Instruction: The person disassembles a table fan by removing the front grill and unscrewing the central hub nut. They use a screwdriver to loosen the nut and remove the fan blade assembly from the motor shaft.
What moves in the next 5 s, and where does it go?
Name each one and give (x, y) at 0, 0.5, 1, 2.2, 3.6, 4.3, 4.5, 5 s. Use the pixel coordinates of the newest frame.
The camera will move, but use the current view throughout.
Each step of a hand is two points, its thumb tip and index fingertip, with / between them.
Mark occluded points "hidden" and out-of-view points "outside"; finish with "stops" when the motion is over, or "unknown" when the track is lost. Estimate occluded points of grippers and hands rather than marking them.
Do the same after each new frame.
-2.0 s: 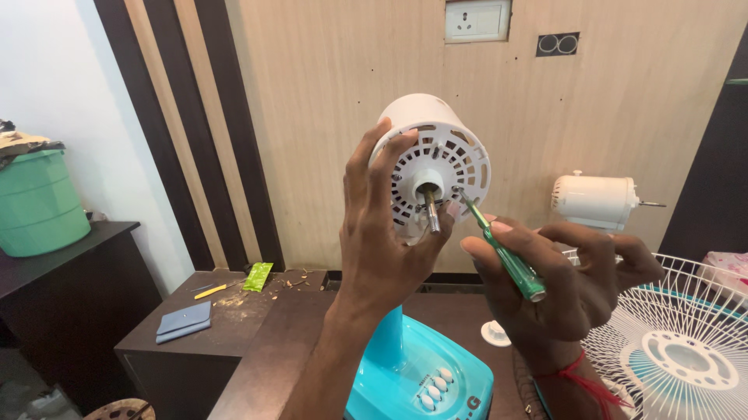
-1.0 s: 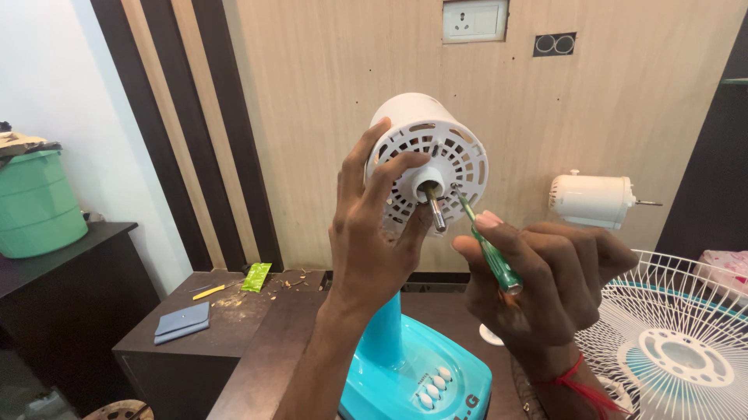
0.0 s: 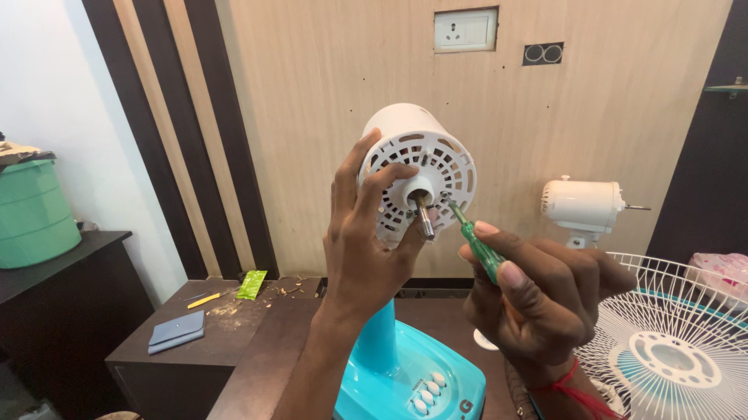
left hand: (428, 215)/(410, 171) (425, 215)/(410, 171) (423, 216)/(410, 171) (424, 218)/(409, 173) (427, 206)/(400, 176) (451, 206)/(382, 140) stops

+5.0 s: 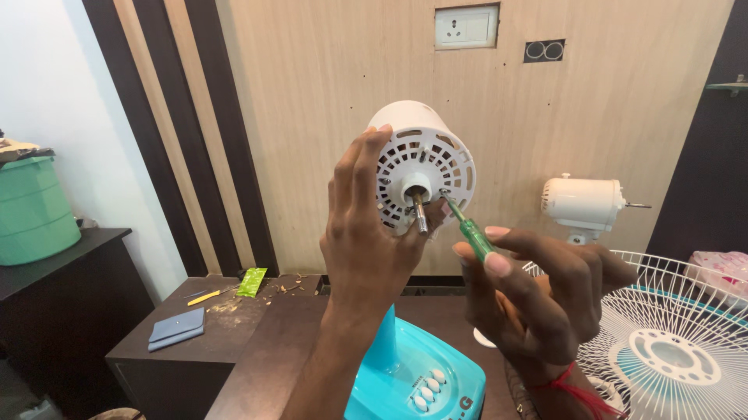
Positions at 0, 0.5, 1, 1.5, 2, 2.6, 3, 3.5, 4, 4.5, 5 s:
green screwdriver: (472, 233) (471, 232) (465, 247) (469, 243) (474, 237) (478, 232) (472, 233) (470, 233) (474, 234) (480, 231) (481, 232)
right hand: (465, 245)/(497, 257) (460, 249)/(488, 253) (449, 254)/(477, 247) (455, 252)/(501, 271) (463, 258)/(509, 273) (470, 248)/(514, 254) (468, 253)/(502, 266) (465, 247)/(506, 265) (469, 247)/(513, 271) (490, 248)/(515, 269) (474, 251)/(512, 265)

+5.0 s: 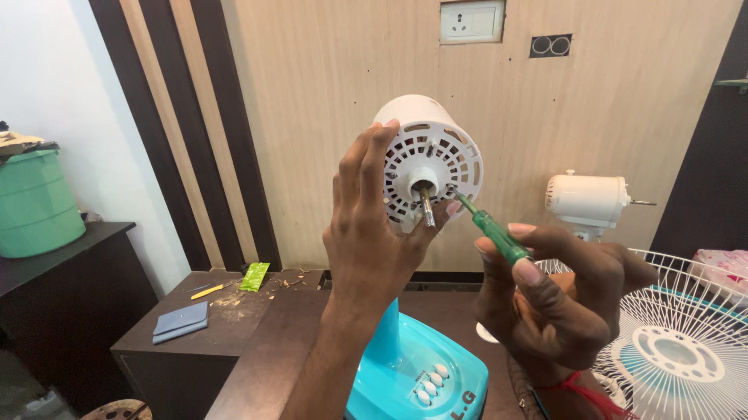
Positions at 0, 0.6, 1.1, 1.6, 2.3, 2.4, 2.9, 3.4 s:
green screwdriver: (490, 228) (487, 229) (486, 229) (484, 233) (488, 229) (487, 228) (481, 218) (482, 212)
left hand: (458, 202)/(389, 126) (458, 203)/(389, 124) (459, 202)/(390, 126) (459, 200)/(389, 125) (459, 190)/(382, 147) (455, 193)/(383, 159) (450, 192)/(385, 181) (450, 193)/(422, 165)
right hand: (482, 247)/(521, 261) (481, 249)/(525, 269) (479, 245)/(523, 267) (470, 249)/(510, 270) (481, 245)/(529, 274) (487, 245)/(527, 268) (474, 242)/(506, 237) (483, 230)/(507, 226)

